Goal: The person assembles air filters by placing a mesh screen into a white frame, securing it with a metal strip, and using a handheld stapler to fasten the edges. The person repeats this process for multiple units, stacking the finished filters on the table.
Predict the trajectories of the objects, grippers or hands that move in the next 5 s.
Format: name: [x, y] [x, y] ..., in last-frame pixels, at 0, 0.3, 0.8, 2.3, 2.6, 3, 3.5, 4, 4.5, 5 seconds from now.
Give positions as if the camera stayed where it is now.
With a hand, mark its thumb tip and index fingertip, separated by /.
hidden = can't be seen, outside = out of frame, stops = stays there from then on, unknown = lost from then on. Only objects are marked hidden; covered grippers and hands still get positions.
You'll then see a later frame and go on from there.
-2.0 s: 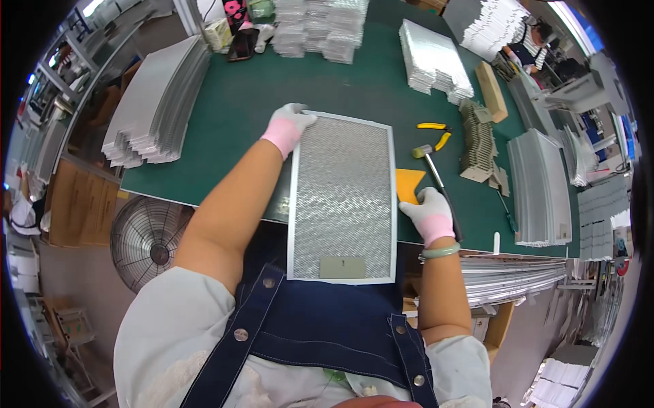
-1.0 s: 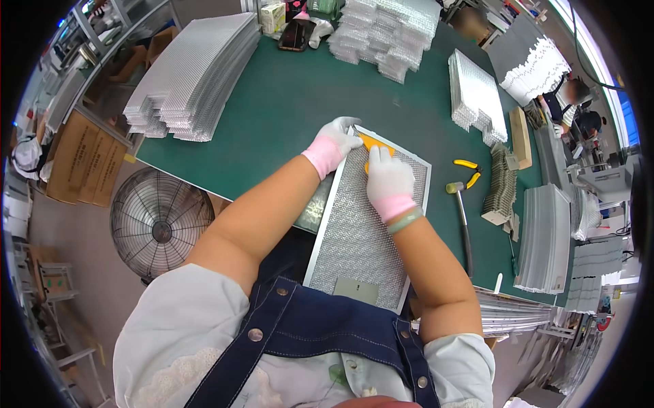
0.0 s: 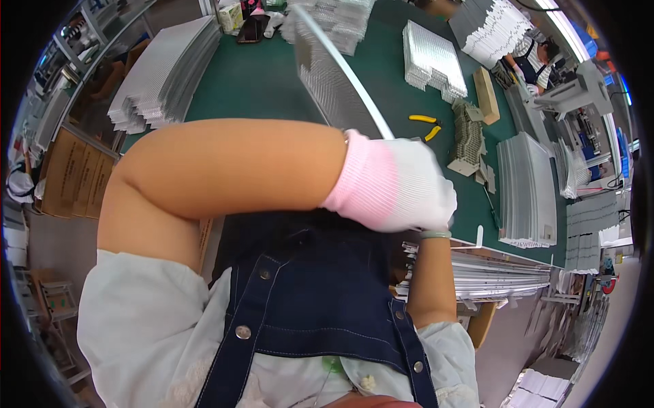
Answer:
framed metal mesh filter: [342, 92] [348, 90] [348, 94] [362, 88] [368, 93] [367, 91] [370, 94] [365, 93] [362, 99] [284, 172]
yellow plastic scraper: [395, 182] [406, 198] stops
mallet with black handle: [433, 173] [441, 179] [471, 182] [437, 191] stops
orange power screwdriver with grey feeder: [579, 90] [579, 90] [579, 90] [569, 43] [573, 103] [591, 149] [531, 91] [533, 86] [538, 100] [572, 164]
left hand: [417, 218]/[421, 215] [396, 190]/[402, 149] [399, 188]/[384, 160] [404, 188]/[416, 161] [413, 185]/[416, 161] [420, 188]/[420, 164] [428, 188]/[433, 160] [426, 184]/[417, 158] [414, 182]/[422, 161] [254, 117]/[241, 106]
right hand: [427, 183]/[433, 184] [439, 201]/[448, 193] [490, 210]/[496, 182] unknown

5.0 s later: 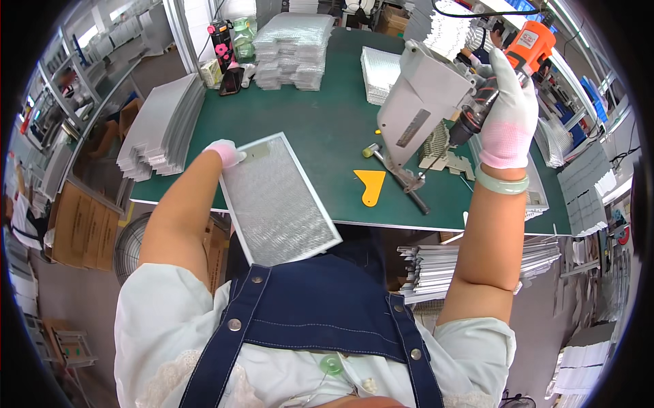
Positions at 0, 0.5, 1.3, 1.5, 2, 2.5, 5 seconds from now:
framed metal mesh filter: [278, 202] [387, 236] [379, 236] [381, 235] [379, 229] [375, 211] [351, 103]
orange power screwdriver with grey feeder: [450, 92] [447, 128] [409, 120] [406, 118] [408, 115] [465, 74] [503, 73]
left hand: [245, 156]/[233, 149] [335, 233]/[331, 223] [335, 223]/[337, 218] [340, 223]/[342, 213] [334, 217]/[335, 210] [366, 181]/[358, 174] [289, 52]/[295, 37]
right hand: [496, 53]/[496, 62] [478, 89]/[487, 93] [448, 80]/[455, 80] [446, 80]/[453, 78] [444, 78]/[449, 79] outside [498, 82]/[509, 71]

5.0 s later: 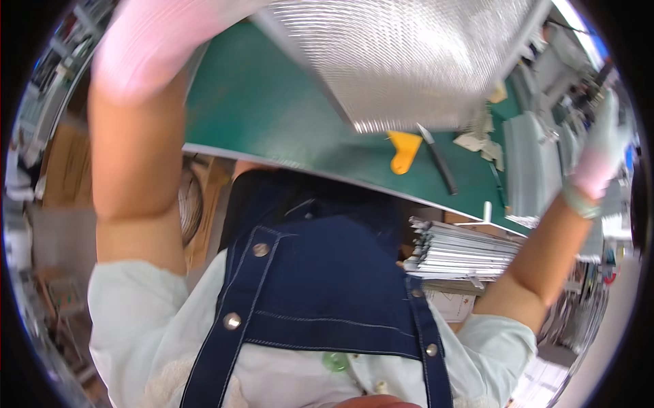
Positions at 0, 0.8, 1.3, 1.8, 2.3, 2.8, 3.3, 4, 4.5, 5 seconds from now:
framed metal mesh filter: [404, 51] [543, 161] stops
orange power screwdriver with grey feeder: [572, 82] [586, 61] [586, 61] [586, 61] [586, 61] [586, 61] [586, 61] [586, 61] [586, 61] hidden
fine notched mesh sheet: hidden hidden [159, 53] [146, 52] [153, 49] [243, 42] [327, 99] stops
coarse notched mesh sheet: hidden hidden hidden hidden hidden hidden outside outside outside [320, 19]
left hand: outside [303, 166]/[307, 137] [125, 88]/[113, 78] [125, 89]/[109, 90] [111, 78]/[106, 80] [198, 92]/[189, 80] [293, 149]/[299, 118] outside outside [281, 33]/[266, 18]
right hand: [578, 97]/[588, 91] [566, 203]/[560, 201] [440, 180]/[458, 164] [384, 165]/[394, 145] [385, 169]/[394, 151] [385, 142]/[388, 142] [470, 159]/[478, 157] outside outside [401, 57]/[396, 52]

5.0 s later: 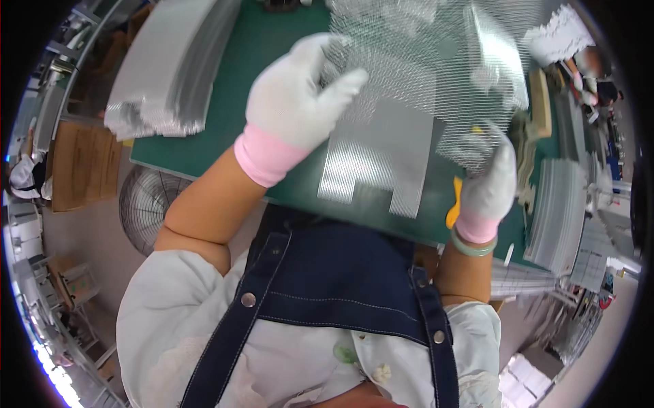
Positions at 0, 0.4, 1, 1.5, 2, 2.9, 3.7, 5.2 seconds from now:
fine notched mesh sheet: [380, 143] [380, 143] [380, 143] [380, 143] [380, 143] [380, 143] [400, 130] [401, 126]
coarse notched mesh sheet: [424, 76] [398, 123] [387, 129] [394, 122] [389, 130] [379, 145] [403, 132] [404, 122]
shiny notched mesh sheet: hidden hidden hidden hidden hidden hidden [502, 70] [502, 48]
left hand: [363, 77]/[338, 40] [354, 157]/[338, 130] [345, 155]/[329, 139] [344, 164]/[332, 148] [338, 163]/[325, 144] [330, 166]/[315, 147] [361, 147]/[348, 130] [354, 150]/[350, 136]
right hand: [493, 141]/[486, 125] [416, 191]/[431, 188] [415, 186]/[428, 183] [418, 193]/[431, 188] [418, 195]/[430, 190] [410, 199]/[424, 193] [426, 188]/[438, 185] [476, 55]/[484, 64]

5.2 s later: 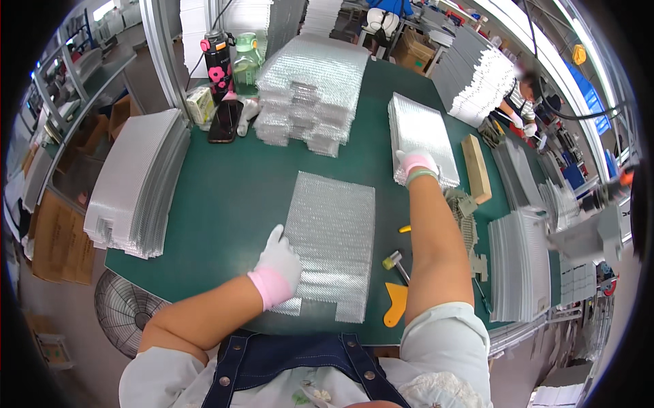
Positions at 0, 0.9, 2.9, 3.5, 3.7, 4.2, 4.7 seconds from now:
fine notched mesh sheet: [329, 245] [329, 245] [337, 244] [328, 247] [328, 250] [330, 246] [334, 260]
coarse notched mesh sheet: [329, 243] [327, 247] [335, 251] [326, 251] [327, 253] [330, 249] [334, 260]
shiny notched mesh sheet: [423, 135] [460, 112] [335, 252] [326, 252] [327, 254] [330, 249] [334, 260]
left hand: [286, 275]/[284, 262] [286, 273]/[285, 269] [303, 269]/[275, 242] [297, 260]/[280, 253] [294, 260]/[272, 252] [300, 281]/[281, 255] [298, 318]/[297, 301]
right hand: [401, 150]/[411, 155] [490, 138]/[490, 141] [361, 276]/[391, 255] [349, 272]/[378, 258] [350, 281]/[383, 258] [344, 285]/[361, 281] [360, 306]/[360, 300]

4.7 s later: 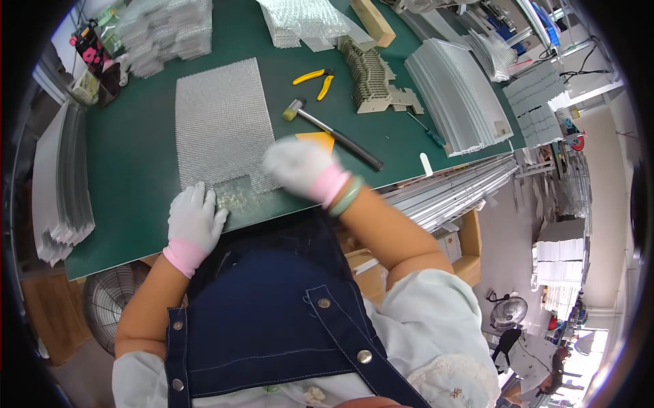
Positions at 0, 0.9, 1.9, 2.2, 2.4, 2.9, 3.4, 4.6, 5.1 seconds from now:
fine notched mesh sheet: [223, 128] [225, 164] [221, 169] [220, 167] [226, 165] [232, 161] [234, 164] hidden hidden
coarse notched mesh sheet: [223, 128] [225, 164] [221, 169] [220, 167] [226, 165] [232, 161] [234, 164] hidden hidden
shiny notched mesh sheet: [223, 128] [225, 165] [220, 171] [218, 168] [225, 166] [230, 164] [232, 166] [248, 142] [248, 142]
grey-green plastic latch plate: hidden [265, 257] [246, 237] [247, 239] [247, 237] [242, 241] [249, 234] [261, 207] hidden
long aluminium frame strip: hidden hidden hidden hidden hidden hidden hidden [404, 247] [316, 222]
left hand: [222, 212]/[212, 193] [220, 221]/[236, 223] [241, 237]/[245, 237] [236, 238]/[242, 239] [238, 236]/[243, 238] [236, 199]/[240, 169] [247, 203]/[257, 179] [251, 224]/[259, 175] [176, 228]/[249, 207]
right hand: [273, 166]/[271, 160] [285, 245]/[276, 242] [269, 226]/[264, 225] [279, 214]/[264, 219] [276, 221]/[269, 219] [247, 252]/[243, 252] [254, 220]/[243, 235] [383, 246]/[381, 248] [406, 219]/[384, 212]

